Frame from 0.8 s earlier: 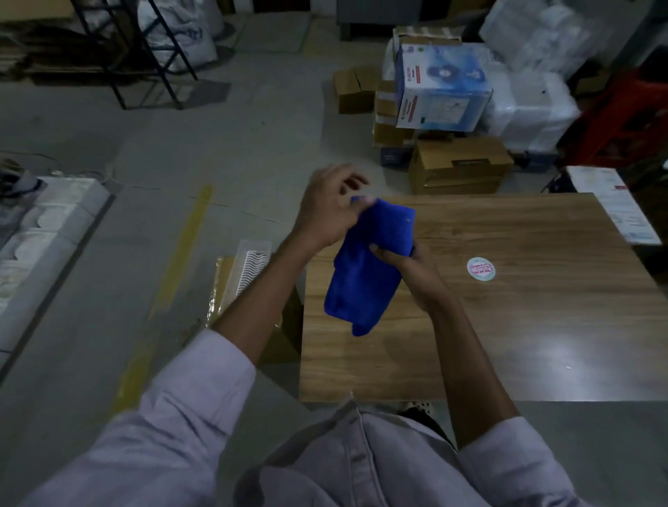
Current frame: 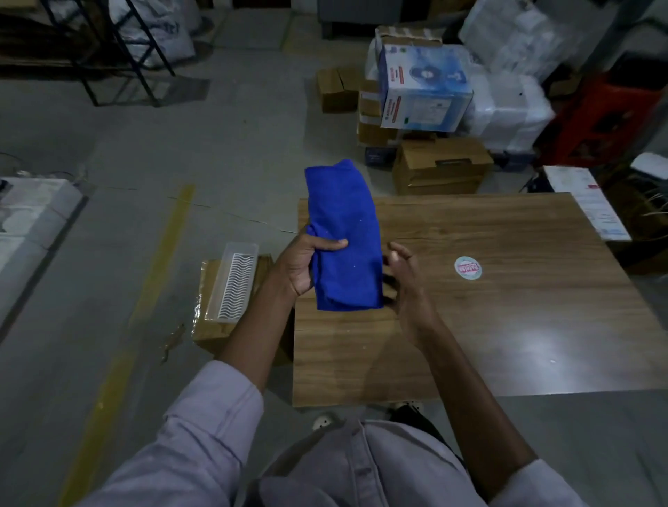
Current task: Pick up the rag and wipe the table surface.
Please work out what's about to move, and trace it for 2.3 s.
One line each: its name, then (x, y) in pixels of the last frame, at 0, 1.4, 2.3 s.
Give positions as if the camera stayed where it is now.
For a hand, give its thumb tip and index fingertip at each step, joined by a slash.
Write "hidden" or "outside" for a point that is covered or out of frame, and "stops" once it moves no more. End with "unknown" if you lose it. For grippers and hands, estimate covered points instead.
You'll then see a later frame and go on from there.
blue rag: (345, 236) (239, 270) (233, 258)
left hand: (348, 246)/(350, 224) (227, 272)/(222, 249) (223, 269)/(225, 258)
right hand: (380, 260)/(382, 247) (240, 296)/(247, 291) (230, 288)/(232, 283)

